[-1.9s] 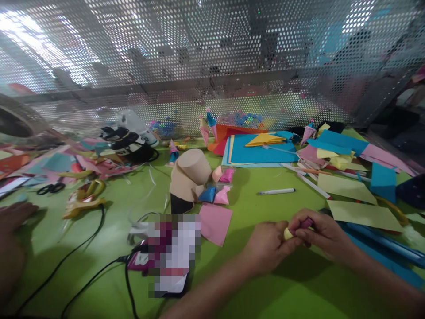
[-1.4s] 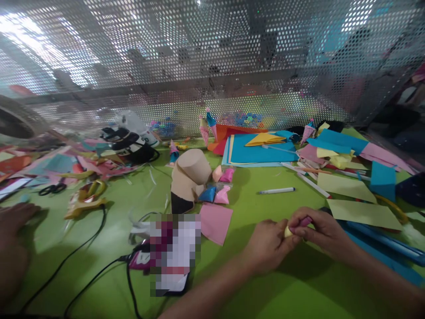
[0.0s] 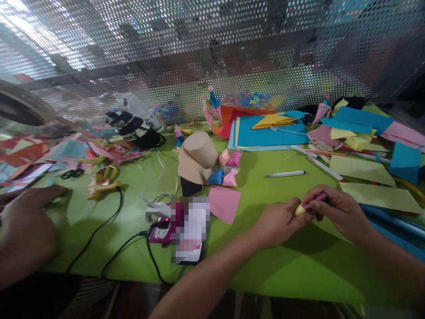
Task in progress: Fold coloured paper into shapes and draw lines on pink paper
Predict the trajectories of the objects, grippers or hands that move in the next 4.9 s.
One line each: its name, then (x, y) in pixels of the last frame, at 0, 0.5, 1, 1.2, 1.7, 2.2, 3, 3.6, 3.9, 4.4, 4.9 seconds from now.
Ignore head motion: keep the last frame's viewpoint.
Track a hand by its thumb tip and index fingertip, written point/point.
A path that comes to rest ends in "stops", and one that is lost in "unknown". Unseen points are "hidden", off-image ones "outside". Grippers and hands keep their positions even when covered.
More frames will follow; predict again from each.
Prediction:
small yellow folded paper: (300, 210) (297, 209) (289, 199) (288, 199) (288, 196) (295, 205) (299, 193) (300, 193) (299, 198) (295, 192) (289, 192)
magenta pen: (315, 200) (322, 194) (342, 160) (332, 165) (306, 171) stops
left hand: (313, 214)/(301, 216) (312, 214)/(298, 218) (299, 199)/(288, 212) (299, 198)/(287, 210) (297, 212)/(292, 197) (295, 204)/(301, 197) (301, 199)/(293, 197) (294, 192)/(290, 194) (296, 193)/(291, 196) (298, 197)/(293, 190) (294, 193)/(291, 189)
right hand: (308, 203)/(305, 204) (328, 184)/(325, 188) (340, 161)/(340, 157) (328, 168)/(328, 162) (312, 193)/(305, 182) (306, 208)/(310, 204) (309, 193)/(314, 199) (308, 190)/(310, 191) (305, 199)/(300, 191) (301, 201)/(303, 199) (300, 203)/(302, 200)

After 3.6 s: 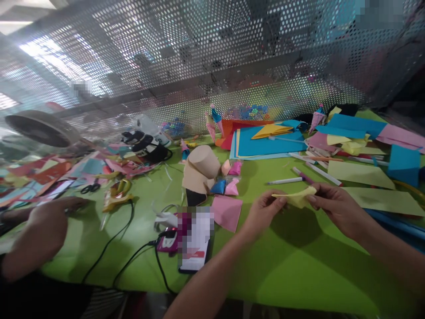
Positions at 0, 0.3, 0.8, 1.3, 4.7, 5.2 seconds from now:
small yellow folded paper: (297, 198) (297, 204) (292, 198) (287, 198) (288, 195) (261, 183)
left hand: (289, 197)/(288, 200) (291, 199)/(288, 201) (294, 203)/(291, 196) (290, 199)/(289, 195) (285, 193)/(279, 191) (256, 187)/(260, 177)
right hand: (304, 196)/(307, 197) (301, 204)/(298, 197) (298, 206)/(300, 204) (297, 208)/(299, 206) (299, 206)/(294, 196) (294, 243)/(288, 236)

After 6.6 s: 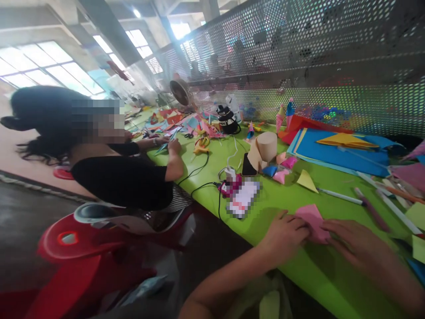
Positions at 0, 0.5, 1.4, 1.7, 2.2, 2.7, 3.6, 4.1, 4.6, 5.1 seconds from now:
pink paper square: (313, 222) (319, 224) (328, 225) (332, 225) (324, 225) (323, 230) (320, 232) (322, 228) (323, 210) (319, 225)
left hand: (308, 242)/(310, 235) (304, 217)/(302, 216) (312, 220)/(316, 214) (308, 227)/(325, 229) (308, 241)/(320, 230) (313, 254)/(319, 238) (311, 228)/(317, 197) (320, 214)/(327, 193) (314, 210)/(305, 208) (310, 223)/(307, 215)
right hand: (331, 240)/(319, 227) (338, 234)/(330, 218) (348, 224)/(347, 225) (353, 221)/(347, 218) (342, 223)/(333, 214) (333, 233)/(321, 219) (332, 226)/(330, 211) (336, 225)/(333, 221) (343, 218)/(345, 207) (332, 225)/(330, 207)

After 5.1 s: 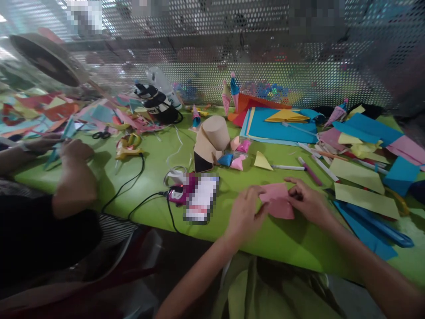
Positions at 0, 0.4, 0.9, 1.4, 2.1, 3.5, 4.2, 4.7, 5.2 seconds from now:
magenta pen: (310, 172) (309, 170) (319, 170) (307, 179) (311, 168) stops
white marker with purple end: (290, 167) (290, 167) (290, 167) (290, 167) (291, 172) (302, 220) (302, 223) (303, 211) (350, 202)
left hand: (270, 204)/(266, 196) (280, 220)/(285, 205) (272, 206)/(276, 192) (269, 199)/(274, 189) (265, 199)/(270, 192) (289, 229)/(282, 227) (290, 239)/(283, 237) (291, 228)/(282, 228) (276, 227)/(270, 236)
right hand: (287, 196)/(283, 181) (314, 177)/(314, 171) (322, 179)/(318, 166) (312, 182)/(307, 173) (301, 177)/(298, 175) (311, 212)/(303, 215) (313, 215)/(303, 218) (305, 206)/(300, 211) (354, 181)/(343, 195)

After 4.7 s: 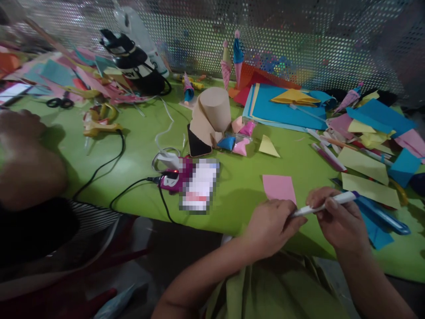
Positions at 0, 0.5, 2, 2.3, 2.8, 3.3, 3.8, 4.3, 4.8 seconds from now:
white marker with purple end: (325, 204) (392, 198) (314, 181) (315, 183) (317, 187) (316, 193) (315, 198) (317, 196) (312, 180)
left hand: (305, 220)/(292, 219) (287, 218)/(278, 227) (280, 204)/(284, 196) stops
right hand: (328, 199)/(319, 203) (390, 173)/(371, 188) (304, 179)/(305, 181) (304, 180)/(306, 183) (305, 185)/(308, 189) (305, 193)/(308, 197) (304, 197)/(307, 203) (306, 193)/(308, 197) (303, 178)/(305, 178)

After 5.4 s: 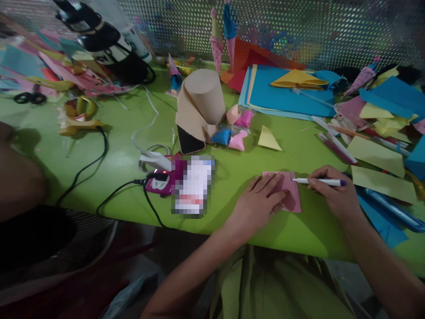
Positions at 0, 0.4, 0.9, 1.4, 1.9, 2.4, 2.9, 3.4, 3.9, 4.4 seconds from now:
white marker with purple end: (319, 182) (321, 190) (321, 200) (321, 179) (314, 177) (315, 180) (318, 194) (317, 200) (316, 180) (312, 178)
left hand: (282, 205)/(285, 195) (283, 205)/(285, 194) (282, 204)/(286, 192) (282, 204)/(287, 194) (282, 205)/(287, 194) (282, 204)/(285, 194) (280, 201)/(284, 190) (280, 202)/(284, 188) (282, 202)/(284, 191) (272, 198)/(277, 185)
right hand: (308, 179)/(310, 181) (309, 189)/(312, 193) (308, 198)/(313, 204) (310, 177)/(312, 175) (304, 175)/(305, 174) (304, 177)/(306, 180) (305, 193)/(310, 199) (304, 199)/(310, 205) (309, 178)/(307, 177) (302, 175)/(303, 175)

